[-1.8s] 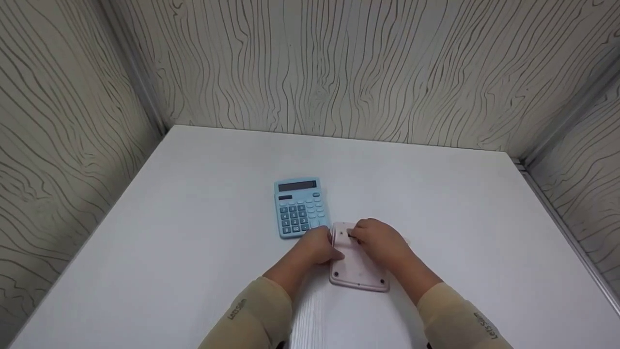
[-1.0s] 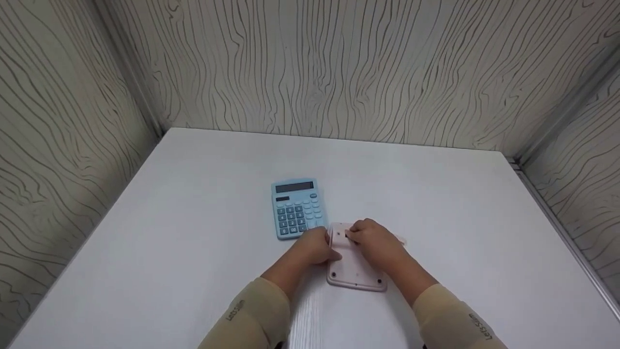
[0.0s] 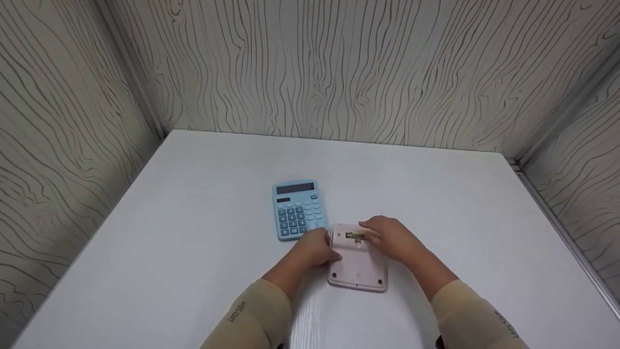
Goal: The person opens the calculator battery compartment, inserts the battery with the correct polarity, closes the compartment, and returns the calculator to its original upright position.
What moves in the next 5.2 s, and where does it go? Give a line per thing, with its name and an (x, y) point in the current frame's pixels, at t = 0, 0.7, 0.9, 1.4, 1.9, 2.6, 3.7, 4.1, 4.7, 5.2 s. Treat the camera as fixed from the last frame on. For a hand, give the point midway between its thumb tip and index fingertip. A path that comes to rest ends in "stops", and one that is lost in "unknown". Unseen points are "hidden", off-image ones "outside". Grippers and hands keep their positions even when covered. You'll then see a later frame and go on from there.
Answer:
pink battery cover: (399, 239) (399, 239) (388, 234) (386, 232) (388, 228) (365, 223) (353, 230) stops
right hand: (370, 238) (397, 238) (395, 243) (397, 245) (400, 239) (377, 237) (365, 247) stops

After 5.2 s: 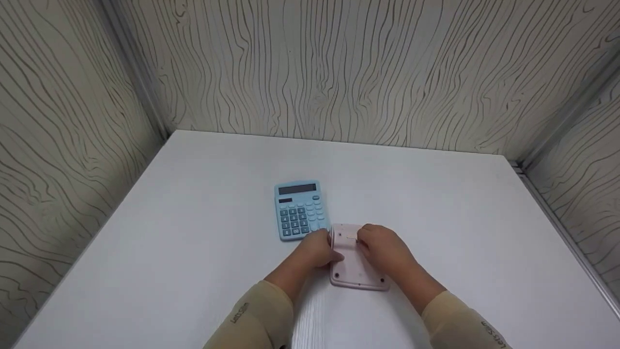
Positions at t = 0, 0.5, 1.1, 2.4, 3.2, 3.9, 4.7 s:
pink calculator: (359, 257) (359, 257) (359, 256) (362, 256) (362, 239) (366, 234) (364, 222)
left hand: (347, 259) (347, 258) (347, 258) (348, 259) (351, 243) (362, 237) (361, 221)
right hand: (366, 253) (366, 254) (378, 245) (385, 244) (378, 227) (373, 220) (375, 208)

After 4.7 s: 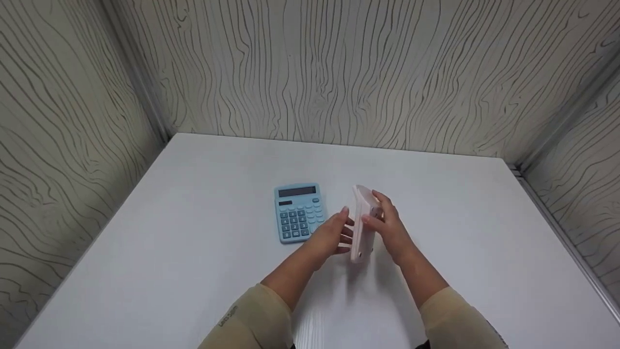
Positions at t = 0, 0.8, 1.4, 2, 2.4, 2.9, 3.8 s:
pink calculator: (363, 225) (358, 223) (349, 220) (352, 224) (364, 221) (375, 220) (377, 225)
left hand: (360, 224) (362, 229) (350, 231) (343, 233) (346, 231) (358, 231) (366, 237)
right hand: (374, 210) (370, 211) (370, 212) (381, 217) (394, 215) (406, 216) (404, 226)

